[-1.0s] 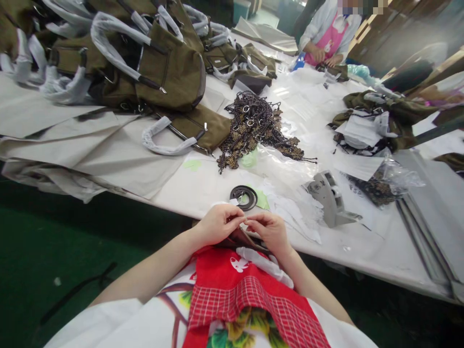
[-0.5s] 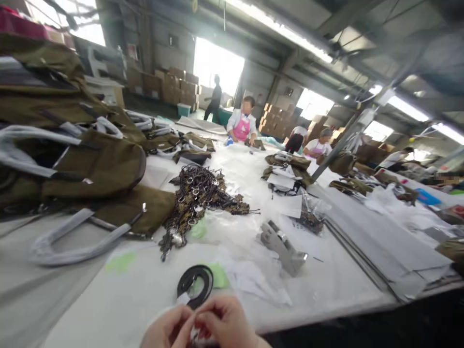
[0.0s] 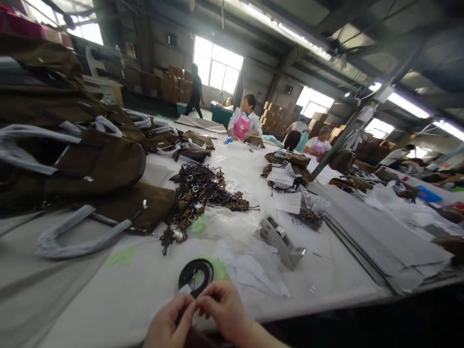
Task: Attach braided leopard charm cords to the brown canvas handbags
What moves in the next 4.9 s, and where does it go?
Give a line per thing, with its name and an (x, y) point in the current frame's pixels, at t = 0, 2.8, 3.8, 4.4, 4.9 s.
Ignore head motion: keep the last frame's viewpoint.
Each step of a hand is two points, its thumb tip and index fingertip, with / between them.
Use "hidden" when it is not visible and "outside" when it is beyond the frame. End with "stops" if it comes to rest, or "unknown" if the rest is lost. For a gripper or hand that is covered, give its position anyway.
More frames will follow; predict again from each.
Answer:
brown canvas handbag with white-wrapped handles: (199, 339) hidden outside (167, 333) (184, 311)
coiled black strap: (196, 276) (112, 266) (118, 278) stops

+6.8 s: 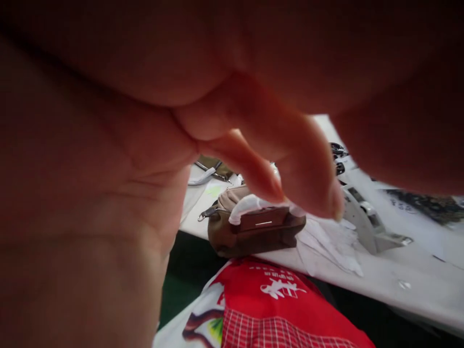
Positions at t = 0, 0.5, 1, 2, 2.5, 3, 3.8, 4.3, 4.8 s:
brown canvas handbag with white-wrapped handles: (257, 227) (257, 227) (249, 216) (267, 221) (275, 249) (259, 236) (256, 212) (261, 214) (251, 205)

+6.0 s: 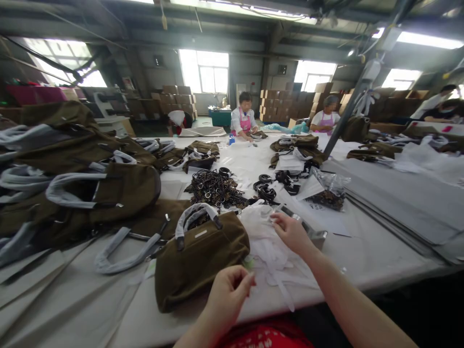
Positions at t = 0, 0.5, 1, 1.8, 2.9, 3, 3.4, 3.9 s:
brown canvas handbag with white-wrapped handles: (202, 259) (202, 259) (203, 262) (201, 278) (212, 279) (211, 276) (204, 267) (212, 263)
left hand: (257, 278)/(254, 294) (238, 273)/(237, 270) (192, 238)/(187, 240) (207, 309)/(213, 299) (218, 281)/(212, 298) (216, 280)/(211, 297) (209, 267)/(206, 283) (182, 256)/(185, 260)
right hand: (272, 229)/(268, 221) (241, 248)/(235, 254) (250, 230)/(247, 236) (239, 239)/(233, 247) (234, 281)/(231, 290) (229, 281)/(230, 292) (219, 275)/(223, 285) (272, 224)/(267, 230)

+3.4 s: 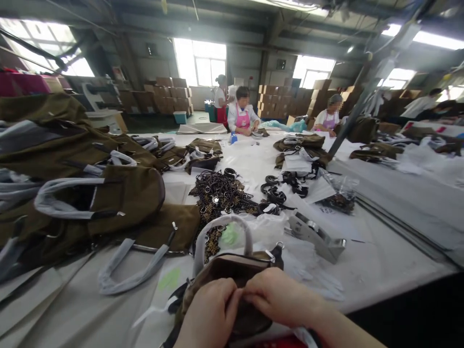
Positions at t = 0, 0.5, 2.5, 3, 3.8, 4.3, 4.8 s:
brown canvas handbag with white-wrapped handles: (228, 290) (236, 287) (211, 285) (212, 288) (205, 300) stops
leopard charm with braided cord: hidden hidden hidden (223, 202) (263, 289) (257, 284) (238, 291)
left hand: (235, 291)/(234, 310) (207, 283)/(208, 284) (176, 264)/(178, 273) (168, 269)/(166, 263) (237, 280)/(241, 276) (237, 275)/(237, 281) (231, 279)/(234, 279)
right hand: (249, 301)/(252, 311) (303, 241)/(294, 246) unknown

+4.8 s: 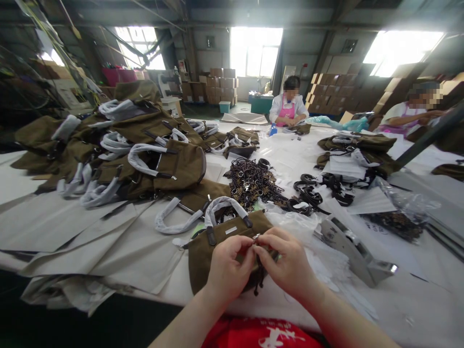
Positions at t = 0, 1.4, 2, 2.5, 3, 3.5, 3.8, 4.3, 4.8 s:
brown canvas handbag with white-wrapped handles: (228, 251) (228, 251) (228, 251) (228, 251) (228, 251) (228, 251) (228, 251) (230, 262) (229, 263)
leopard charm with braided cord: (259, 259) (249, 268) (261, 256) (246, 276) (248, 263) (261, 258) (262, 258) (255, 241) (253, 244)
left hand: (253, 247)/(256, 250) (256, 242)/(244, 257) (259, 239)/(254, 250) (258, 251)/(256, 258) (251, 238)/(248, 249) (245, 234)/(248, 243) (245, 238)/(246, 247) (247, 213)/(249, 214) (248, 218)/(241, 223)
right hand: (258, 248)/(254, 246) (254, 253)/(255, 260) (261, 236)/(260, 248) (257, 251)/(252, 252) (253, 244)/(257, 250) (253, 234)/(253, 244) (251, 240)/(254, 247) (247, 226)/(247, 230) (245, 229)/(247, 233)

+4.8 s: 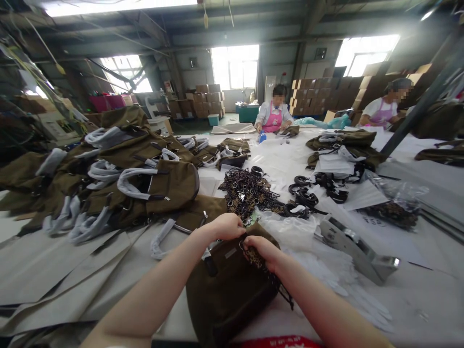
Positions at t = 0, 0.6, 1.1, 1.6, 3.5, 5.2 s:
brown canvas handbag with white-wrapped handles: (232, 282) (237, 280) (246, 283) (248, 283) (259, 299) (217, 261)
leopard charm with braided cord: (254, 257) (255, 262) (264, 257) (259, 249) (273, 299) hidden
left hand: (245, 231)/(240, 236) (241, 245)/(239, 257) (229, 264)/(222, 240) (203, 282)/(183, 281) (234, 290)/(228, 289) (200, 200)/(203, 196)
right hand: (245, 243)/(247, 246) (249, 242)/(249, 248) (252, 246)/(253, 243) (258, 236)/(259, 230) (257, 285)/(258, 271) (280, 244)/(270, 190)

